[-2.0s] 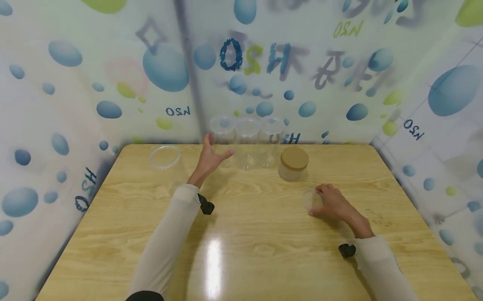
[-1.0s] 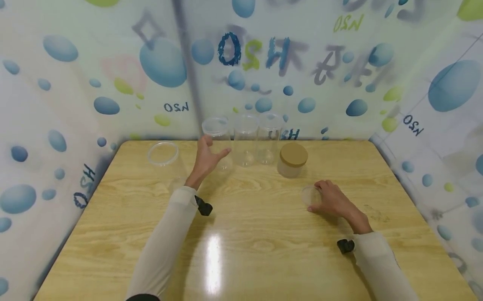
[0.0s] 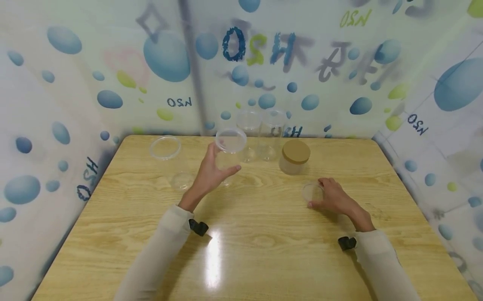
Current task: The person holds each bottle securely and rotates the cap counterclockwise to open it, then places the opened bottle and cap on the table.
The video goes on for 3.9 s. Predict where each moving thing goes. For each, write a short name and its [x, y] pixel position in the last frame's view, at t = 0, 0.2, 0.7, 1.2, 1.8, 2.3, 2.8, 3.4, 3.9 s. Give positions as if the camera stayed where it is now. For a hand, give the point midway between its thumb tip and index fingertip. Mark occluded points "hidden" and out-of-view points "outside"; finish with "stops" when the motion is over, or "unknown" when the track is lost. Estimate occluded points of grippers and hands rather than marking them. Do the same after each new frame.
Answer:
tall clear plastic jar: [229, 162] [230, 164] [239, 168] [248, 170] [253, 173] [256, 176] [255, 185] [256, 183] [254, 175]
translucent screw lid: [231, 140] [233, 142] [246, 151] [257, 157] [265, 162] [267, 164] [263, 170] [264, 168] [266, 165]
left hand: [227, 154] [228, 156] [239, 163] [247, 167] [250, 170] [255, 175] [259, 181] [256, 179] [249, 173]
right hand: [310, 192] [311, 184] [306, 155] [273, 157] [259, 161] [258, 163] [254, 169] [257, 166] [259, 164]

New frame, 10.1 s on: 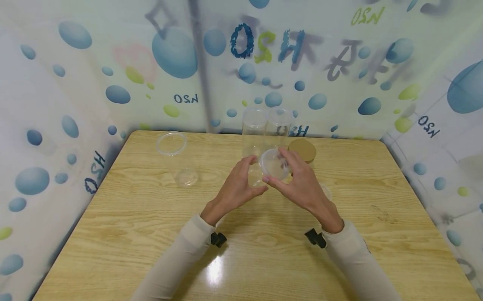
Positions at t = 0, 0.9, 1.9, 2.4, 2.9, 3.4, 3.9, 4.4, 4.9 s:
tall clear plastic jar: [260, 173] [261, 178] [263, 184] [262, 178] [262, 182] [262, 185] [262, 187] stops
left hand: [257, 172] [263, 176] [265, 180] [263, 173] [264, 175] [265, 178] stops

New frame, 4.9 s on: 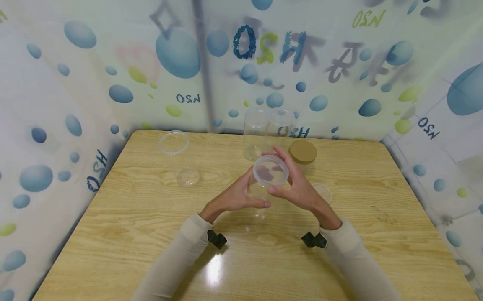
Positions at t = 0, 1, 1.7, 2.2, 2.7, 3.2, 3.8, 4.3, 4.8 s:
tall clear plastic jar: [263, 190] [262, 181] [262, 182] [261, 183] [252, 175] [234, 165] [225, 155] [219, 154] [216, 152]
translucent screw lid: [271, 171] [274, 166] [275, 171] [276, 172] [282, 168] [291, 169] [296, 173] [295, 181] [293, 186]
left hand: [266, 181] [264, 177] [263, 180] [263, 181] [251, 174] [234, 159] [222, 149] [214, 146] [209, 144]
right hand: [266, 165] [266, 166] [267, 171] [269, 172] [274, 166] [282, 167] [290, 172] [291, 180] [288, 186]

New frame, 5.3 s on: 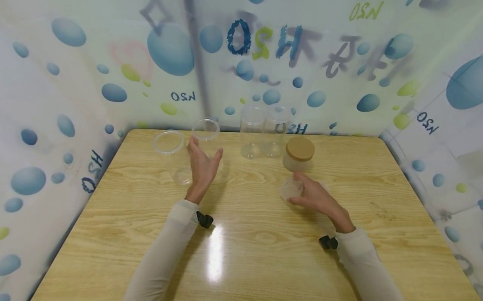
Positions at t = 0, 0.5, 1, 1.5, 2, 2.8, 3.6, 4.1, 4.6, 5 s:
tall clear plastic jar: [252, 133] [252, 133] [252, 133] [252, 133] [252, 133] [252, 133] [250, 139] [251, 154] [253, 162] [257, 169]
translucent screw lid: [253, 113] [253, 113] [253, 113] [253, 113] [253, 113] [253, 113] [250, 119] [254, 131] [258, 142] [268, 153]
left hand: [203, 141] [201, 132] [210, 126] [233, 130] [240, 134] [245, 129] [246, 137] [249, 148] [252, 157] [258, 164]
right hand: [287, 187] [287, 192] [287, 192] [286, 193] [287, 193] [286, 194] [286, 193] [286, 192] [283, 181] [276, 165]

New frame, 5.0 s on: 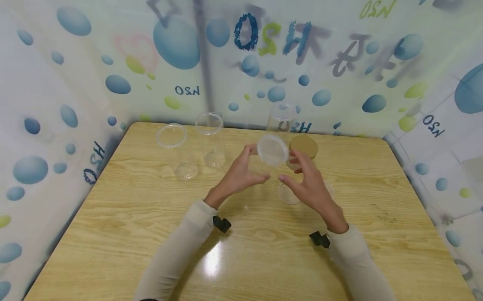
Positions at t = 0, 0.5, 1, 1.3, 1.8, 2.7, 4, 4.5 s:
tall clear plastic jar: [261, 166] [263, 169] [264, 169] [264, 171] [267, 175] [268, 175] [270, 178] [269, 180]
translucent screw lid: [272, 150] [278, 158] stops
left hand: [261, 161] [263, 166] [264, 167] [265, 169] [268, 173] [270, 170] [274, 172] [273, 174]

